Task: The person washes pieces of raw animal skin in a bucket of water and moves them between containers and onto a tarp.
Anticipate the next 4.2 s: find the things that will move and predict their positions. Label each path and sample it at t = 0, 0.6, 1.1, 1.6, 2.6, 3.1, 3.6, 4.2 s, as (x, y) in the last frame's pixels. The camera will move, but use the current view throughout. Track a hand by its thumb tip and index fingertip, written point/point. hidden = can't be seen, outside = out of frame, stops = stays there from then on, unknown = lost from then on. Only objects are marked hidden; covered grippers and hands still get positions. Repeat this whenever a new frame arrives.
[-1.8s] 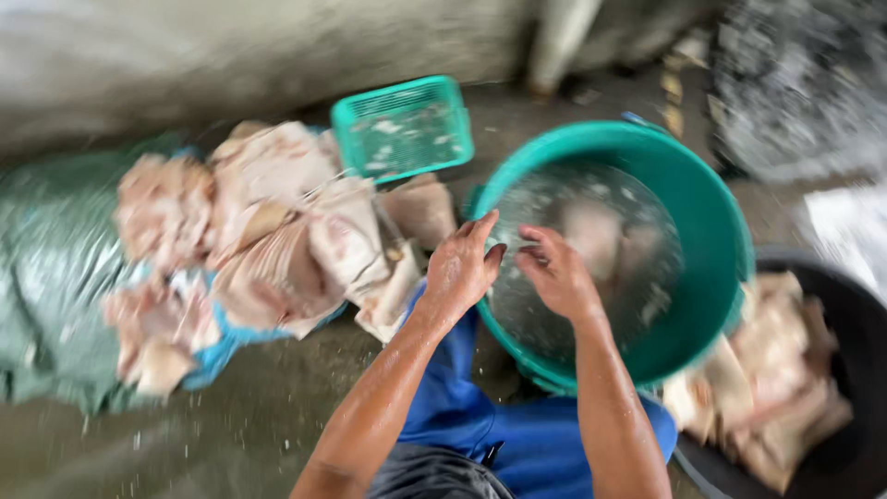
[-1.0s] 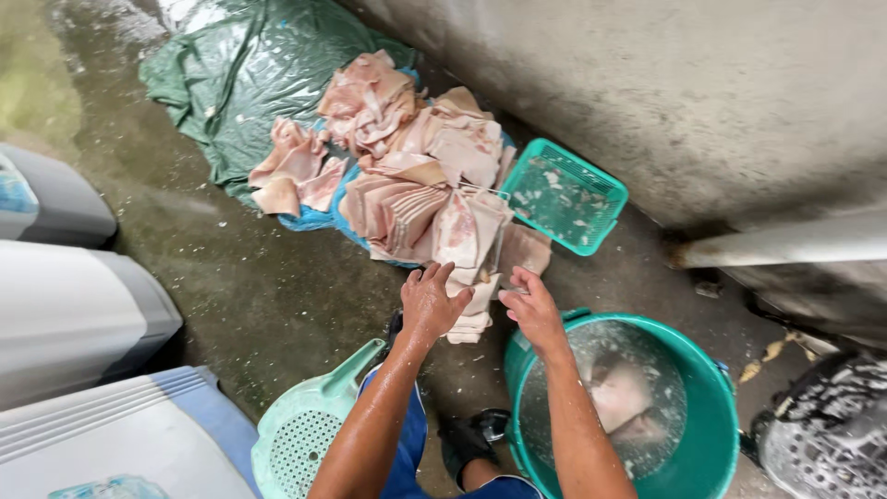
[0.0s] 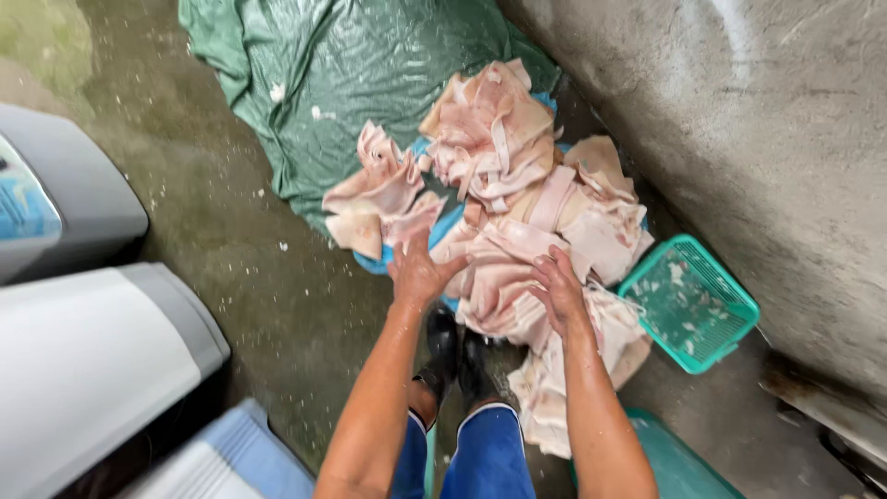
large bundle of raw skin pieces: (489, 129) (502, 109) (506, 129) (464, 150) (481, 157) (579, 219) outside outside
left hand: (469, 264)/(425, 232) (464, 90)/(424, 67) (464, 91)/(459, 90) (432, 138)/(436, 124) (459, 156)/(462, 151) (570, 214)/(582, 209) outside/(867, 495) outside
right hand: (543, 268)/(553, 254) (548, 111)/(570, 118) (543, 129)/(548, 131) (492, 162)/(483, 161) (492, 182)/(479, 169) (588, 262)/(573, 224) outside/(804, 478) outside

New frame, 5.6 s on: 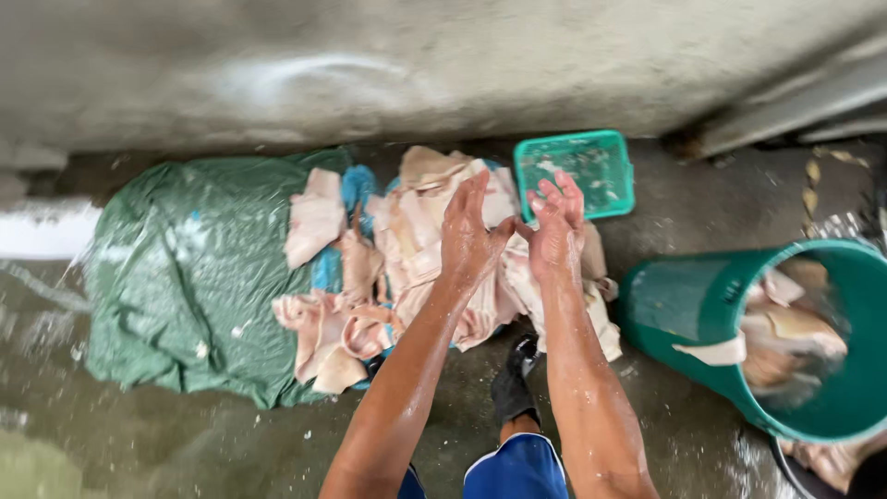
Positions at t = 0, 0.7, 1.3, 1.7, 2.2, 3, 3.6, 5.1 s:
left hand: (511, 223)/(485, 170) (319, 291)/(283, 282) (342, 338)/(300, 336) (313, 313)/(290, 309) (313, 327)/(284, 341) (336, 320)/(290, 333) stops
right hand: (538, 205)/(562, 176) (361, 267)/(383, 252) (354, 297)/(361, 269) (341, 319)/(336, 294) (359, 344)/(358, 307) (329, 225)/(365, 209) (347, 229)/(348, 220) (343, 301)/(331, 281)

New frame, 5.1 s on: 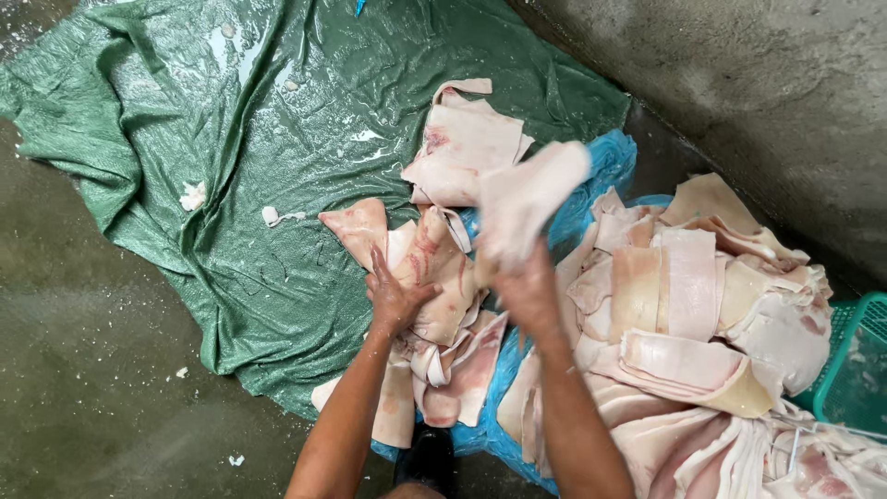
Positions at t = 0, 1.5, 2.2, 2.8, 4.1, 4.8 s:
stack of pale pink skin sheets: (425, 287) (385, 285) (398, 281) (387, 279) (434, 292) (871, 421)
left hand: (437, 291)/(366, 249) (318, 268)/(328, 244) (387, 281)/(326, 286) (301, 296)/(334, 269) (432, 311)/(439, 275) outside
right hand: (501, 275)/(516, 233) (428, 299)/(432, 278) (460, 176)/(461, 159) (392, 331)/(400, 314) (536, 321)/(502, 269) outside

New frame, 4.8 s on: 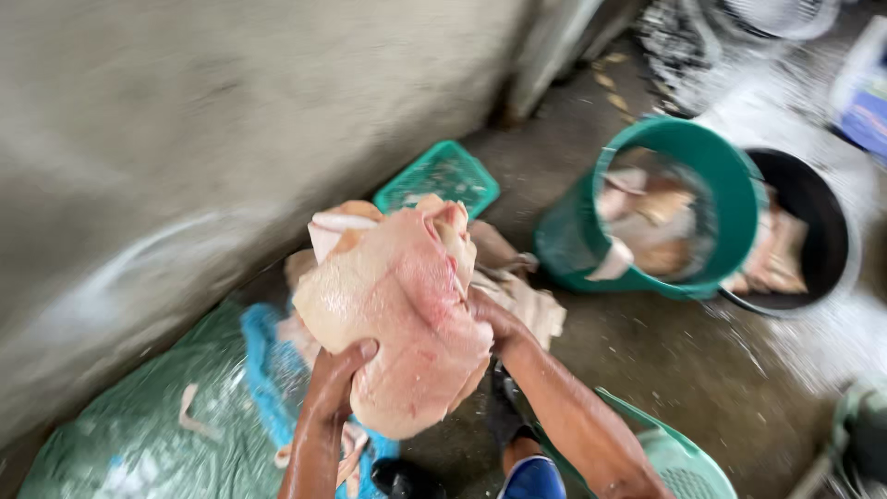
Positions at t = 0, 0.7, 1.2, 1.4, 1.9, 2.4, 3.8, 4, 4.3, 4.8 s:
stack of pale pink skin sheets: (398, 313) (656, 215) (665, 226) stops
handful of thin skin strips: hidden hidden hidden (332, 477) (332, 477) (332, 477) (268, 441) (261, 447) stops
left hand: (368, 350)/(369, 310) (700, 200)/(670, 171) (666, 219)/(642, 177) (633, 203)/(607, 156) (414, 297)/(360, 270) (264, 488)/(206, 498) outside (258, 498)/outside (261, 494)/outside (247, 495)/(239, 494)
right hand: (462, 303)/(430, 279) (788, 188)/(757, 188) (702, 214)/(696, 202) (649, 193)/(650, 177) (443, 265)/(449, 227) (306, 446)/(299, 401) (241, 459)/(227, 459) (225, 458)/(212, 457) (219, 455)/(185, 456) (236, 467)/(232, 461)

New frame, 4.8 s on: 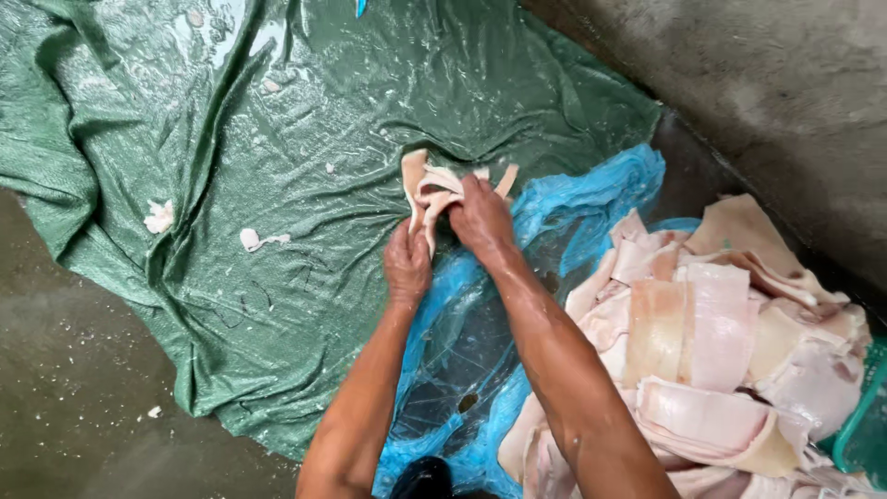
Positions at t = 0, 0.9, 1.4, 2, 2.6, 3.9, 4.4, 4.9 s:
handful of thin skin strips: (439, 190) outside outside outside outside outside outside outside
left hand: (422, 230)/(414, 214) outside outside outside outside outside outside outside
right hand: (456, 195)/(461, 184) outside outside outside outside outside outside outside

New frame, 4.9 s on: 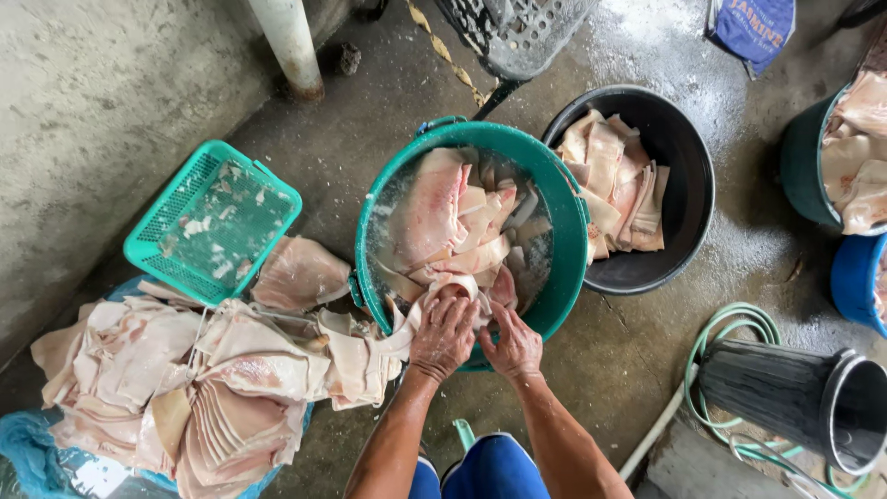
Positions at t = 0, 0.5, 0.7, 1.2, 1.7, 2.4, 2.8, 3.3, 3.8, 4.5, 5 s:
handful of thin skin strips: (452, 294) (453, 298) (450, 295) (450, 290) (449, 291) (482, 239) (487, 256) (493, 233) (503, 197) (510, 267) (510, 265)
left hand: (469, 327)/(474, 300) (467, 331)/(473, 303) (468, 331)/(473, 301) (468, 327)/(473, 299) (462, 319)/(461, 284) (481, 261)/(474, 255) (452, 239)/(453, 244) (453, 253)/(449, 253) (509, 186)/(495, 182) (464, 244)/(462, 248) (485, 224)/(483, 221)
right hand: (481, 327)/(492, 300) (483, 331)/(493, 305) (480, 330)/(490, 302) (480, 329)/(489, 300) (480, 327)/(489, 299) (486, 263)/(491, 209) (492, 277)/(479, 256) (472, 259)/(463, 245) (521, 213)/(518, 166) (496, 247)/(489, 230) (494, 194)/(488, 168)

